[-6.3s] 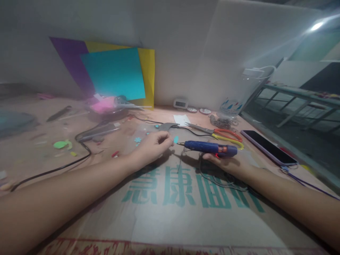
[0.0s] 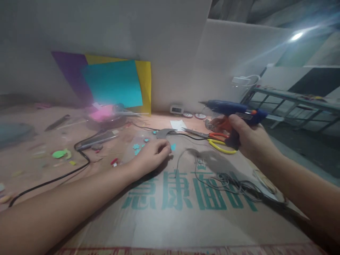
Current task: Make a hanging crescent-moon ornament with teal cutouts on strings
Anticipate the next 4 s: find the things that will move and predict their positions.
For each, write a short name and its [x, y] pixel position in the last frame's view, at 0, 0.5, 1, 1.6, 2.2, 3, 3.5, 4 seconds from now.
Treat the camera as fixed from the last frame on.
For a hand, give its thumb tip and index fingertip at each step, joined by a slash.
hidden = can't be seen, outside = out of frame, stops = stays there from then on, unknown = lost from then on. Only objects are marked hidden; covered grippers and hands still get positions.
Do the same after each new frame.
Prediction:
blue hot glue gun: [236, 113] [192, 114] [191, 119] stops
small teal paper cutout: [173, 147] [174, 147] [174, 146] [172, 145] [175, 154] stops
long jute twine: [220, 180] [220, 180] [220, 180] [178, 169] [179, 159] stops
left hand: [170, 147]/[166, 156] [170, 147]/[168, 155] [169, 146]/[168, 154] [168, 146]/[167, 154] [169, 153]/[167, 160] stops
right hand: [227, 116]/[216, 119] [191, 118]/[193, 121] [198, 124]/[201, 125] [182, 163]/[181, 166] [185, 155]/[182, 159] [183, 157]/[180, 160] [183, 158]/[181, 159] [184, 155]/[181, 157]

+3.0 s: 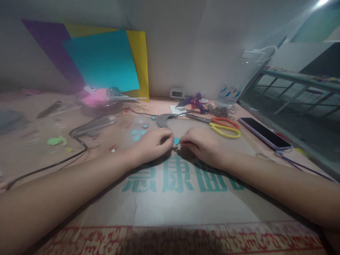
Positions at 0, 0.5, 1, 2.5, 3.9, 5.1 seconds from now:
small teal paper cutout: [176, 141] [177, 141] [177, 141] [177, 137] [175, 133] [175, 134]
long jute twine: [180, 145] [180, 144] [180, 143] [180, 137] [181, 136] [187, 136]
left hand: [171, 140]/[169, 147] [171, 140]/[169, 147] [171, 140]/[169, 147] [172, 136]/[169, 144] stops
right hand: [184, 142]/[181, 145] [184, 142]/[182, 143] [185, 140]/[182, 142] [179, 135]/[180, 141] [184, 129]/[187, 139] [190, 126]/[186, 129]

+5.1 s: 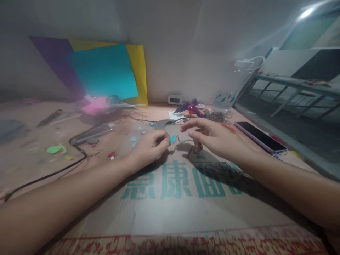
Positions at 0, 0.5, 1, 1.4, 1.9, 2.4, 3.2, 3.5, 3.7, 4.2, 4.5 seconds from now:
small teal paper cutout: [173, 140] [175, 144] [176, 149] [178, 154] [174, 140] [176, 142] [176, 140] [174, 136] [175, 135] [178, 140] [178, 144]
long jute twine: [184, 142] [182, 145] [181, 149] [180, 145] [179, 139] [179, 138] [180, 138] [181, 138] [178, 133] [180, 136] hidden
left hand: [169, 140]/[166, 147] [171, 143]/[167, 152] [172, 148]/[169, 157] [173, 153]/[171, 159] [172, 140]/[169, 149] [173, 143]/[168, 150] [172, 142]/[167, 149] [171, 138]/[168, 147] [172, 138]/[170, 147] [174, 144]/[170, 152] [173, 142]/[178, 133]
right hand: [186, 132]/[183, 135] [179, 147]/[175, 137] [183, 141]/[180, 139] [181, 143]/[177, 143] [181, 139]/[183, 145] [174, 148]/[179, 146] [182, 135]/[180, 141] [183, 135]/[183, 139] [178, 142]/[176, 142] [176, 144]/[179, 143] [177, 149]/[179, 148]

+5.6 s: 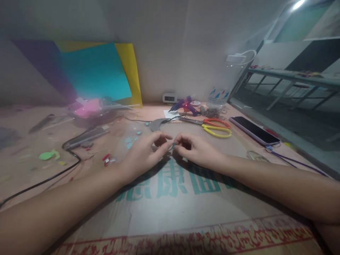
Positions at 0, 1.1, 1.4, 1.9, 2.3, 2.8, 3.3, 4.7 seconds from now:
long jute twine: hidden [177, 145] [192, 159] [191, 160] [189, 159] [189, 159] [190, 161] [170, 150]
left hand: [171, 144]/[171, 141] [169, 146]/[169, 150] [170, 146]/[168, 150] [170, 148]/[169, 151] [169, 150]/[168, 152] [169, 152]/[169, 154] [169, 150]/[168, 152] [170, 141]/[167, 145]
right hand: [175, 149]/[175, 150] [177, 137]/[174, 140] [183, 127]/[179, 129] [178, 135]/[175, 138] [174, 146]/[173, 145] [174, 146]/[174, 147] [182, 128]/[187, 133] [172, 142]/[174, 143]

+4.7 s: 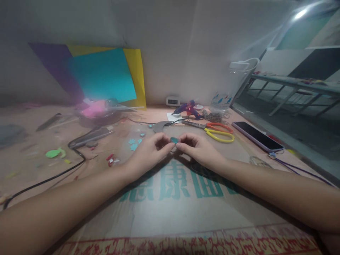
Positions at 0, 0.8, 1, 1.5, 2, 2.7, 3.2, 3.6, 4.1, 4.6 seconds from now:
small teal paper cutout: [174, 140] [176, 145] [175, 147] [175, 149] [174, 148] [176, 147] [177, 151] [174, 144] [173, 146] [174, 150]
long jute twine: [173, 152] [174, 157] [174, 160] [174, 160] [174, 158] [175, 158] [176, 160] [176, 153] [177, 145] [176, 148]
left hand: [174, 144]/[170, 147] [173, 145]/[172, 143] [174, 150]/[175, 145] [172, 149]/[173, 148] [167, 135]/[165, 140] [174, 142]/[173, 146] [174, 148]/[172, 151] [172, 141]/[168, 146] [171, 143]/[168, 147] [173, 147]/[169, 151]
right hand: [176, 145]/[177, 146] [178, 148]/[179, 149] [177, 152]/[179, 152] [176, 154]/[177, 154] [177, 150]/[178, 151] [178, 149]/[179, 150] [178, 154]/[180, 154] [171, 159]/[173, 156] [178, 144]/[178, 144] [177, 146]/[176, 150]

